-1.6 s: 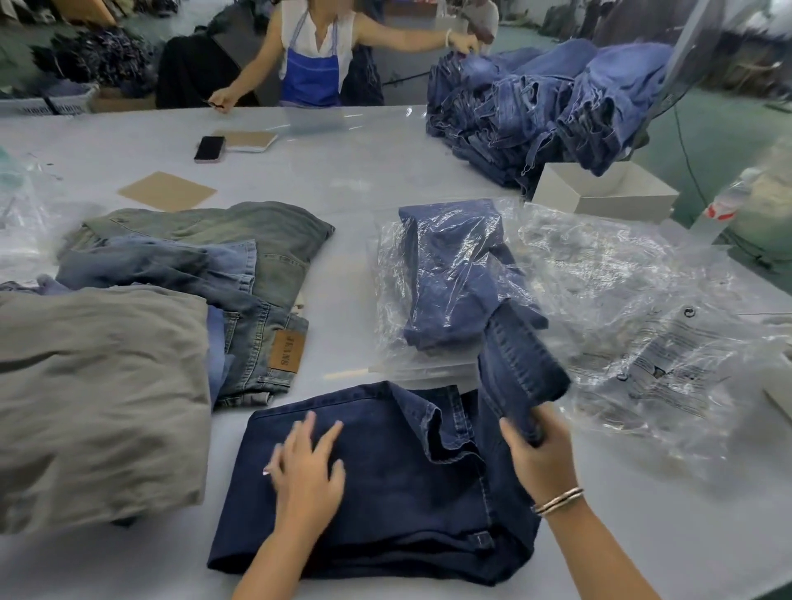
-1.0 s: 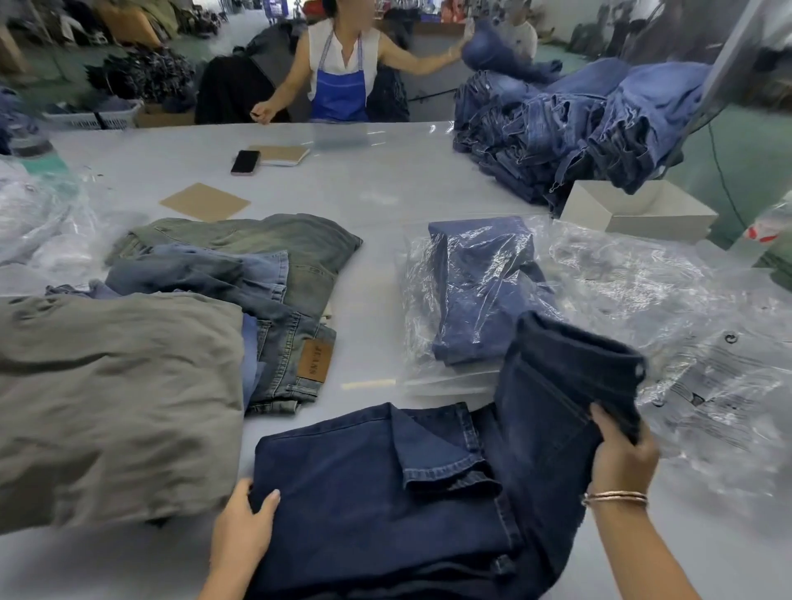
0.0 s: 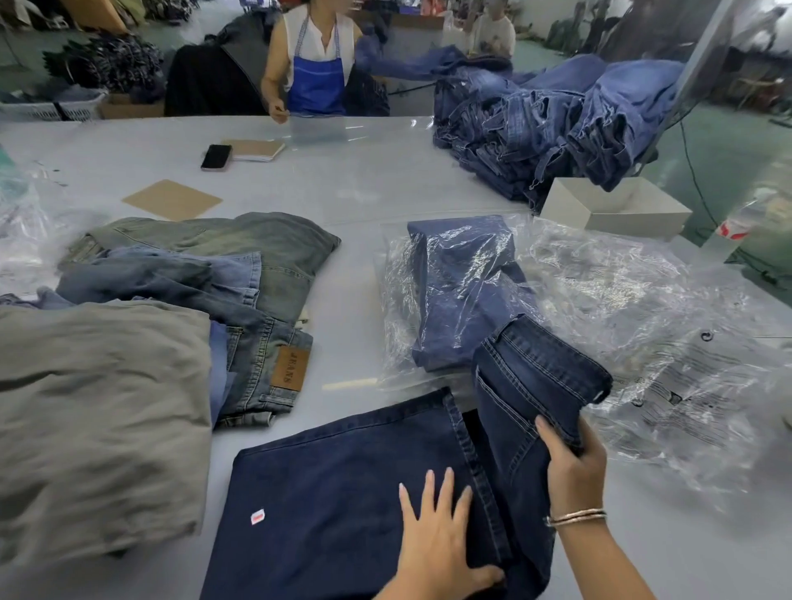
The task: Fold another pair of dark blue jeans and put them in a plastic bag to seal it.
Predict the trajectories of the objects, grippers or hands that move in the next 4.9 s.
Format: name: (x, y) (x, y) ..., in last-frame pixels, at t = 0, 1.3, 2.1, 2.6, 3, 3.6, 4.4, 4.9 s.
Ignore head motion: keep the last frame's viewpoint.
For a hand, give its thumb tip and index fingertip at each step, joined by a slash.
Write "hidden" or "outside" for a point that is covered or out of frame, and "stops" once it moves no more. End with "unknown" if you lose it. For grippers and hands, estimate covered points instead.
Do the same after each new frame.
dark blue jeans: (415, 495) (448, 507) (368, 523) (355, 520) (342, 518) (384, 486) (387, 478) (387, 478)
clear plastic bag with printed warnings: (678, 390) (678, 390) (678, 390) (678, 390) (678, 390) (678, 390) (679, 374) (691, 369)
left hand: (503, 571)/(466, 482) outside/(428, 538) (282, 484)/(332, 478) (313, 479)/(313, 445) (239, 552)/(221, 542) (275, 484)/(265, 455) (356, 454)/(374, 402) (355, 454)/(374, 402)
right hand: (536, 419)/(539, 398) (623, 404)/(631, 386) (338, 571)/(311, 502) (393, 589)/(377, 502) outside/(384, 545) (461, 468)/(460, 456) (579, 394)/(593, 394) (624, 367)/(604, 362)

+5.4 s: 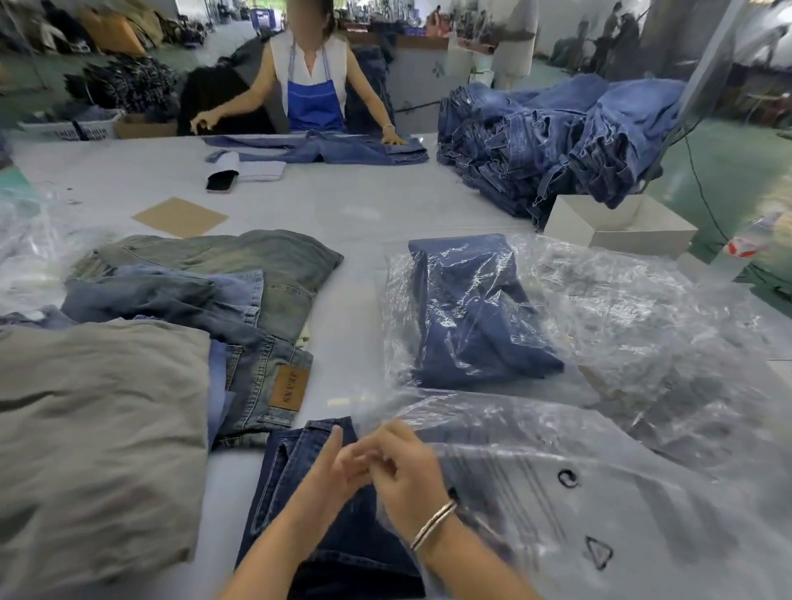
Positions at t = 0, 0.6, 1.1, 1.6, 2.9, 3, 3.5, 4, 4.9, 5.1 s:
clear plastic bag with printed warnings: (569, 495) (271, 499) (177, 475) (168, 487) (113, 522) (119, 535) (127, 540) (165, 548) (332, 490) (320, 489)
left hand: (344, 427)/(390, 450) (176, 360)/(193, 324) (367, 511)/(367, 471) (332, 429)/(340, 405) (347, 421)/(318, 401) (339, 432)/(317, 425) (324, 421)/(327, 417) (371, 445)/(372, 444) (287, 355)/(295, 353) (285, 364)/(292, 351)
right hand: (373, 462)/(355, 456) (360, 483)/(351, 458) (378, 475)/(383, 449) (359, 415)/(348, 429) (352, 504)/(348, 513) (353, 504)/(350, 515) (354, 494)/(341, 513) (371, 461)/(368, 474) (393, 433)/(394, 408) (375, 435)/(372, 448)

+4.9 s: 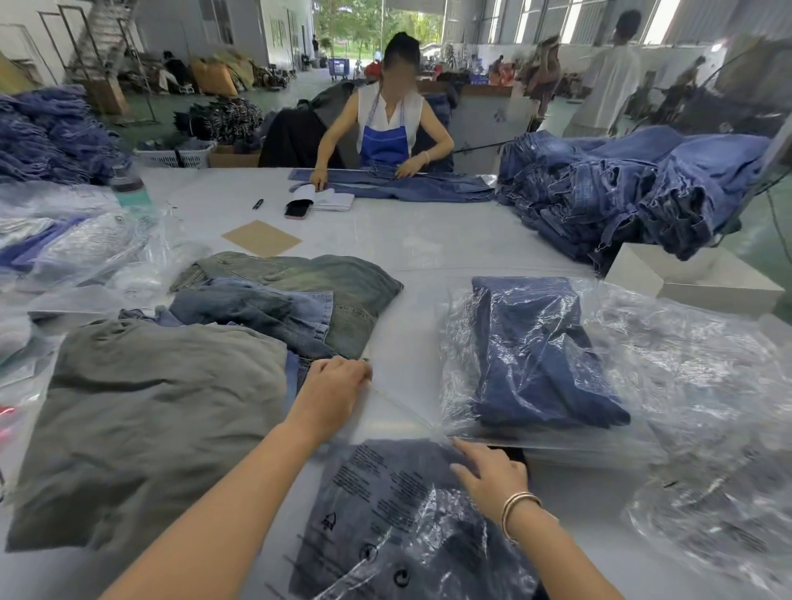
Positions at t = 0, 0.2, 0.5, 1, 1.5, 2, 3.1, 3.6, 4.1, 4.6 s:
dark blue jeans: (427, 526) (427, 526) (427, 526) (427, 526) (427, 526) (427, 526) (390, 490) (366, 494) (355, 439) (395, 420)
clear plastic bag with printed warnings: (396, 507) (387, 503) (378, 488) (435, 484) (359, 392) (346, 403) (340, 396) (340, 396) (337, 397) (340, 390)
left hand: (361, 373)/(367, 372) (358, 381)/(365, 370) (391, 414)/(360, 367) (354, 492)/(353, 483) (411, 426)/(406, 387) (412, 504)/(400, 467) (408, 444)/(410, 448) (390, 456)/(381, 445) (372, 431)/(385, 416) (375, 411)/(387, 413)
right hand: (451, 462)/(452, 437) (435, 461)/(430, 474) (497, 396)/(485, 393) (542, 403)/(532, 397) (424, 463)/(417, 467) (480, 476)/(476, 466) (425, 485)/(416, 450) (402, 490)/(369, 457) (419, 455)/(405, 449) (415, 386)/(400, 393)

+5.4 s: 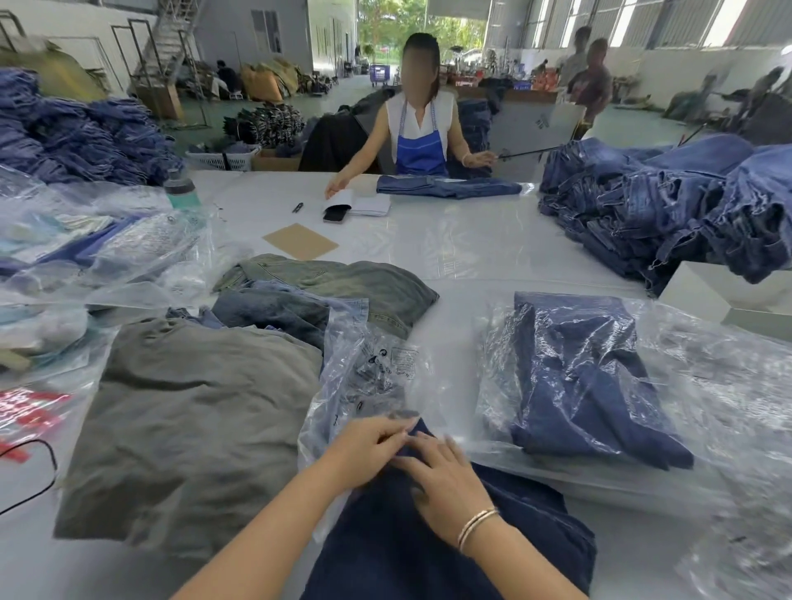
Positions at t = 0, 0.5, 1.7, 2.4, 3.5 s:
dark blue jeans: (445, 532) (439, 528) (458, 488) (458, 496) (448, 502)
clear plastic bag with printed warnings: (365, 390) (367, 397) (414, 377) (421, 385) (442, 405)
left hand: (403, 434)/(417, 419) (391, 484)/(395, 446) (350, 428)/(339, 439) (461, 438)/(456, 387) (390, 475)/(390, 493)
right hand: (414, 506)/(387, 463) (422, 525)/(455, 463) (515, 467)/(491, 453) (465, 456)/(456, 437) (480, 489)/(499, 486)

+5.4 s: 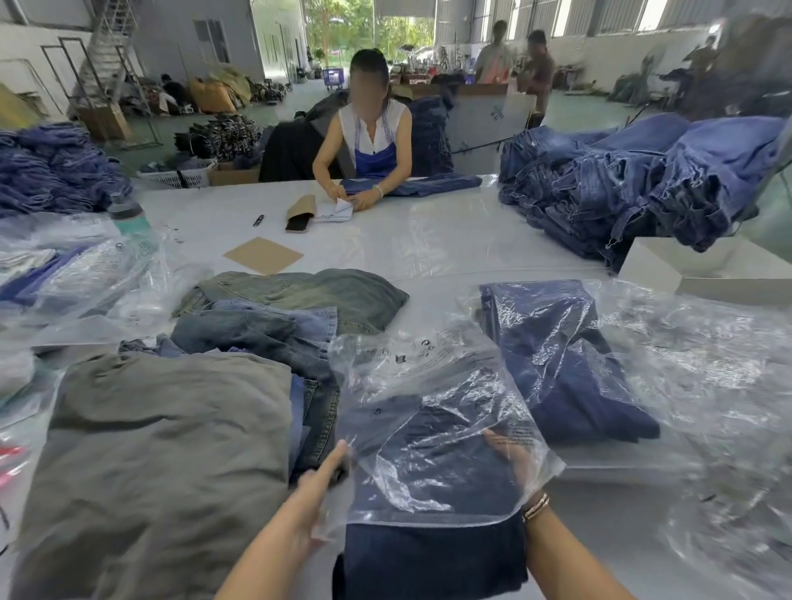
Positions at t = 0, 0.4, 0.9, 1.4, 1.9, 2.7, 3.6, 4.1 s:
dark blue jeans: hidden hidden (408, 469) (410, 454) (425, 460) (409, 378) (407, 330) (407, 372)
clear plastic bag with printed warnings: hidden (442, 414) (421, 431) (405, 444) (422, 448) (409, 382) (400, 328) (407, 372)

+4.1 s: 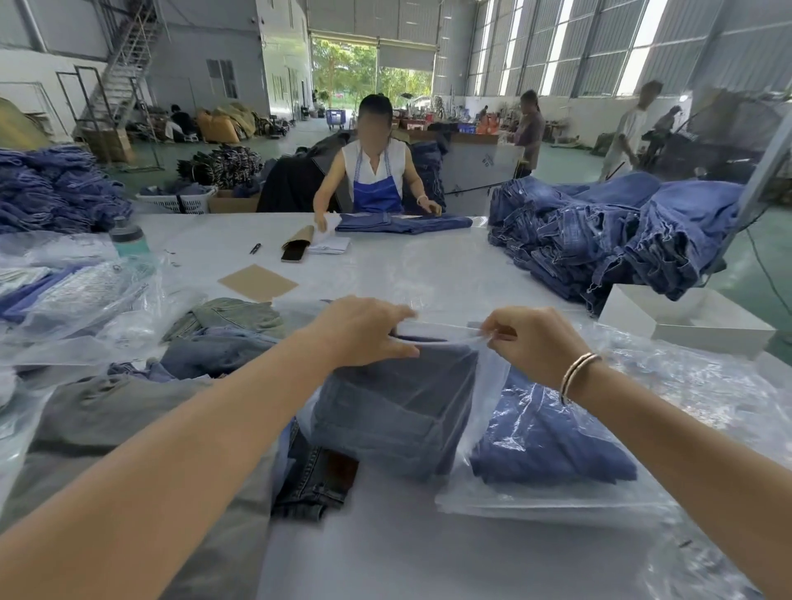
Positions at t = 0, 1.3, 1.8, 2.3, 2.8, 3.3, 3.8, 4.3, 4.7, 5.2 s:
dark blue jeans: (396, 406) (367, 419) (376, 409) (381, 420) (470, 310) (548, 390) (545, 394) (527, 393) stops
clear plastic bag with printed warnings: (396, 406) (363, 413) (376, 406) (381, 414) (476, 304) (547, 391) (542, 397) (525, 397) stops
left hand: (420, 350)/(412, 311) (442, 329)/(432, 324) (249, 347)/(244, 346) (371, 389)/(365, 365) (449, 267)/(466, 269) (545, 430)/(552, 413) (573, 429)/(551, 384) (537, 437)/(512, 387) (530, 437)/(508, 396) (461, 468)/(469, 427)
right hand: (494, 338)/(477, 328) (451, 333)/(448, 344) (500, 321)/(492, 332) (499, 339)/(493, 346) (496, 318)/(432, 327) (539, 461)/(537, 484) (559, 396)/(577, 366) (527, 410)/(545, 374) (522, 413)/(539, 377) (517, 407)/(539, 372)

